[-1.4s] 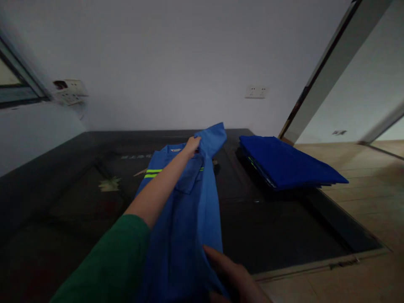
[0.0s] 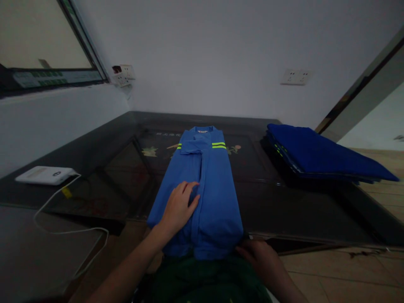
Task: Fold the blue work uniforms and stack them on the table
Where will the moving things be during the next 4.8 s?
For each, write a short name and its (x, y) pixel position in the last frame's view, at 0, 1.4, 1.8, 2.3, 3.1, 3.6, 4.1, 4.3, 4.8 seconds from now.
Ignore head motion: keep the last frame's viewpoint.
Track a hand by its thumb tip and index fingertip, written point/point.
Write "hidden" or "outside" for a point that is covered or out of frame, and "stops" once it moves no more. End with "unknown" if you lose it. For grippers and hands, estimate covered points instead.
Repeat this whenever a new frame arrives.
left hand: (197, 196)/(198, 187) (192, 141)/(191, 141) (189, 131)/(188, 130) (190, 145)/(184, 138) (198, 151)/(199, 154) (199, 161)/(199, 162) (205, 207)/(220, 201) (198, 173)/(205, 170) (192, 161)/(195, 161)

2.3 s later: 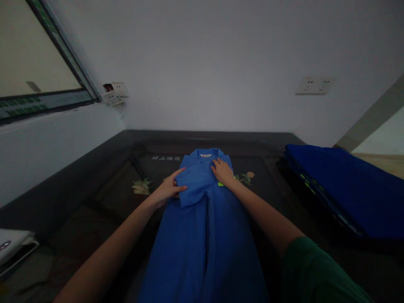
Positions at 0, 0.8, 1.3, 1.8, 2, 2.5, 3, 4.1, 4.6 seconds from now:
left hand: (190, 187)/(184, 171) (202, 192)/(203, 196) (203, 214)/(204, 213) outside (204, 244)/(214, 235) (194, 208)/(198, 205) (195, 211)/(199, 210) (208, 217)/(211, 198) (198, 190)/(203, 186)
right hand: (213, 166)/(214, 161) (211, 194)/(206, 191) (204, 195)/(205, 193) (199, 196)/(202, 194) (199, 195)/(202, 195) (199, 196)/(201, 195) (196, 198)/(202, 196) (207, 188)/(205, 178) (214, 174)/(212, 168)

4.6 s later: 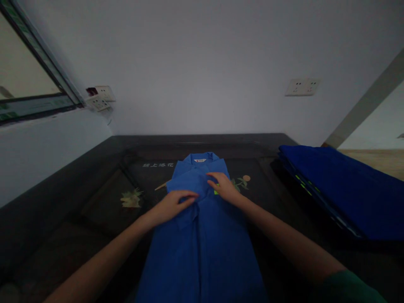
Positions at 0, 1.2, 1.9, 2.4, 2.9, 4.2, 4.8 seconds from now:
left hand: (193, 199)/(197, 194) (181, 163)/(179, 164) (179, 162)/(180, 158) (183, 225)/(183, 201) (187, 205)/(189, 190) (188, 183)/(190, 175) (182, 179)/(180, 173)
right hand: (209, 180)/(206, 173) (220, 162)/(219, 161) (204, 191)/(200, 188) (202, 207)/(199, 203) (197, 205)/(198, 205) (194, 198)/(191, 185) (193, 200)/(191, 189)

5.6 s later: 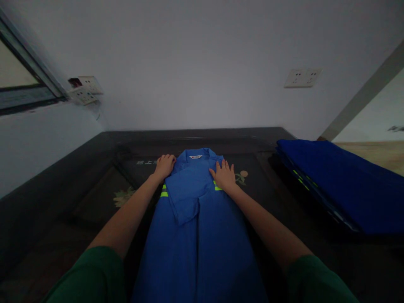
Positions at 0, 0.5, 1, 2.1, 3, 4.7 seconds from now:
blue work shirt with reflective stripes: (196, 223) (196, 223) (196, 223) (196, 223) (196, 223) (218, 256)
left hand: (174, 161)/(176, 160) (192, 182)/(196, 173) (184, 186)/(188, 177) outside outside unknown
right hand: (210, 169)/(218, 162) (207, 170)/(211, 161) (188, 192)/(192, 178) outside outside (275, 238)/(256, 219)

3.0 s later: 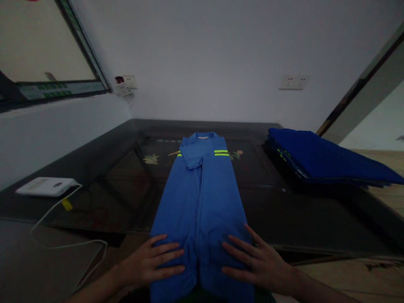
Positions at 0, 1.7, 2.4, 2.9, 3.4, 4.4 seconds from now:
blue work shirt with reflective stripes: (201, 194) (214, 192) (211, 187) (209, 183) (209, 175) (209, 175)
right hand: (241, 264)/(223, 271) (241, 149)/(235, 148) (222, 151)/(223, 148) (222, 150)/(220, 146) (224, 145)/(220, 141) (217, 153)/(220, 146)

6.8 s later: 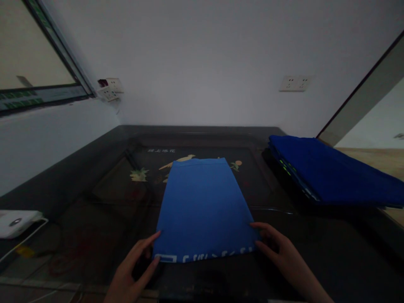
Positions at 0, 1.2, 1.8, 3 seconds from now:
left hand: (157, 255)/(157, 233) (200, 233)/(207, 215) (169, 180)/(167, 173) (176, 165)/(172, 167)
right hand: (256, 240)/(249, 225) (214, 238)/(207, 217) (236, 177)/(233, 171) (223, 160)/(226, 156)

